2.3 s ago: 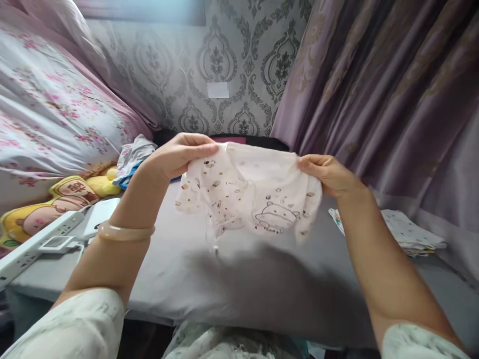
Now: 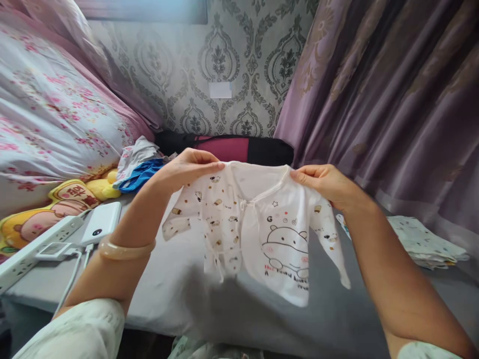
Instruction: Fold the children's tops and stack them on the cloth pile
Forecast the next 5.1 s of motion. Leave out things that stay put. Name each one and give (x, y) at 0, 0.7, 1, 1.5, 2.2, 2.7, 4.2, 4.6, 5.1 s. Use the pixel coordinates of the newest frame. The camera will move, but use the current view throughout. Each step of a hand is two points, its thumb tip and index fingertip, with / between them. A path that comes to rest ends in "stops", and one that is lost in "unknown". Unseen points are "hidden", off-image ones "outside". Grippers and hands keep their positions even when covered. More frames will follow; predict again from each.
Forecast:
white printed baby top: (253, 224) (252, 230) (249, 221) (248, 213) (246, 210) stops
left hand: (225, 169)/(223, 175) (232, 194)/(229, 199) (234, 188)/(229, 191) (237, 183)/(232, 185) (219, 178)/(217, 185) (205, 196)/(202, 199) (204, 188)/(199, 186) (198, 186)/(196, 185) (212, 186)/(214, 184)
right hand: (292, 174)/(287, 182) (267, 198)/(270, 204) (264, 192)/(266, 194) (262, 187)/(262, 188) (283, 188)/(281, 191) (293, 216)/(297, 217) (307, 202)/(307, 197) (307, 202)/(306, 200) (291, 194)/(287, 192)

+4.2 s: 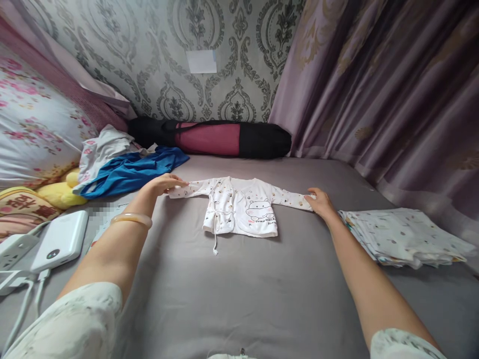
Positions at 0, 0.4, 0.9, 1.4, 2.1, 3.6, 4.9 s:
left hand: (189, 187)/(183, 184) (182, 184)/(181, 182) (199, 183)/(202, 180) (222, 193)/(223, 186) (235, 227)/(231, 222) (243, 235)/(239, 227) (207, 223)/(201, 228)
right hand: (306, 196)/(306, 190) (306, 197)/(304, 193) (289, 189)/(285, 185) (269, 192)/(268, 185) (239, 225)/(239, 220) (236, 213)/(232, 213) (236, 191)/(237, 187)

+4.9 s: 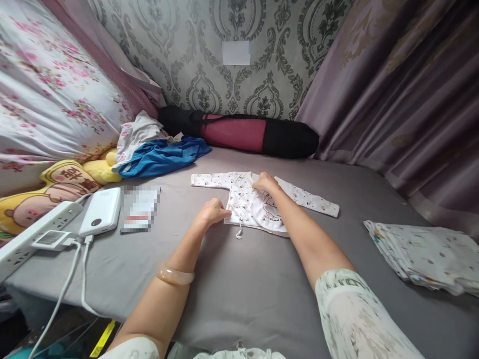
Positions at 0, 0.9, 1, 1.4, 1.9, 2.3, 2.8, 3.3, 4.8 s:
left hand: (229, 214)/(223, 219) (229, 217)/(221, 220) (227, 219)/(221, 221) (229, 219)/(219, 222) (250, 224)/(249, 225) (244, 222)/(246, 226) (250, 212)/(251, 210) (258, 213)/(257, 210) (253, 188)/(251, 185)
right hand: (257, 188)/(258, 183) (232, 189)/(236, 181) (233, 189)/(237, 180) (234, 187)/(236, 179) (252, 217)/(253, 213) (259, 213)/(252, 212) (265, 225)/(256, 221) (290, 237)/(287, 223) (296, 245)/(290, 246)

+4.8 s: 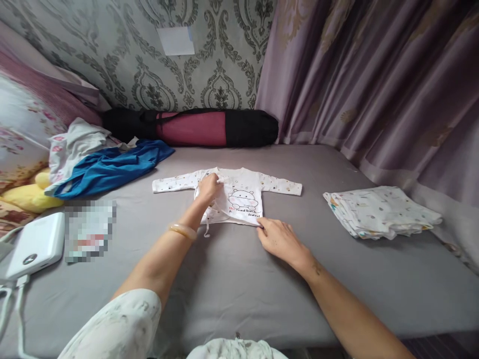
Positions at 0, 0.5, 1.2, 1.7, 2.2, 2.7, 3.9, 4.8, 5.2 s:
left hand: (220, 183)/(219, 180) (237, 196)/(236, 186) (233, 199)/(230, 188) (232, 204)/(229, 193) (233, 204)/(229, 194) (228, 203)/(214, 191) (179, 186)/(186, 192) (196, 194)/(194, 197) (194, 196)/(196, 199)
right hand: (263, 228)/(259, 231) (239, 199)/(243, 187) (237, 202)/(236, 189) (238, 184)/(241, 176) (238, 177)/(245, 169) (203, 182)/(205, 178) (199, 208)/(203, 205) (241, 179)/(238, 180) (221, 190)/(226, 179)

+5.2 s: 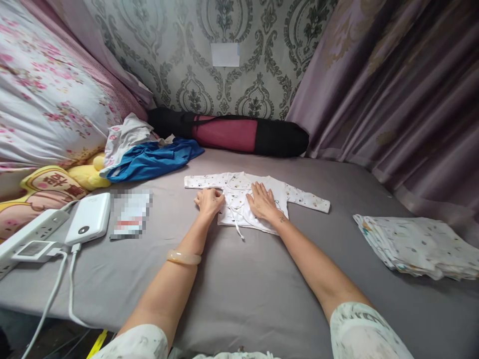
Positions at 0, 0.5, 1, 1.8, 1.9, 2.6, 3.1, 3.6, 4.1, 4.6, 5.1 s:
left hand: (222, 197)/(222, 199) (227, 192)/(226, 190) (258, 214)/(252, 201) (250, 209)/(246, 197) (250, 209)/(246, 198) (252, 208)/(250, 203) (284, 195)/(289, 191) (290, 198)/(289, 188) (290, 201)/(293, 188) (267, 188)/(266, 178) (259, 186)/(255, 176)
right hand: (248, 195)/(253, 185) (260, 192)/(265, 183) (263, 203)/(270, 193) (264, 197)/(267, 189) (272, 191)/(277, 184) unknown

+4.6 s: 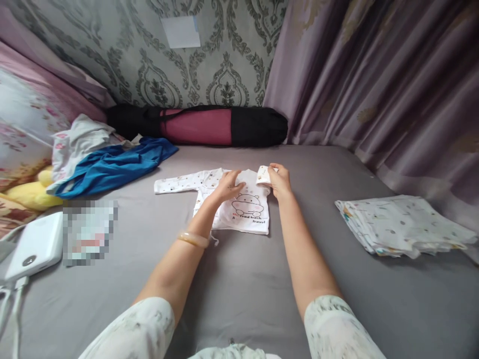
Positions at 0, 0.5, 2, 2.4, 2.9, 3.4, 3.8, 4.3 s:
left hand: (244, 183)/(243, 172) (234, 183)/(231, 172) (226, 189)/(232, 185) (225, 186)/(224, 182) (219, 185)/(219, 182) (219, 186)/(219, 183) (217, 185)/(219, 183) (178, 179)/(179, 177)

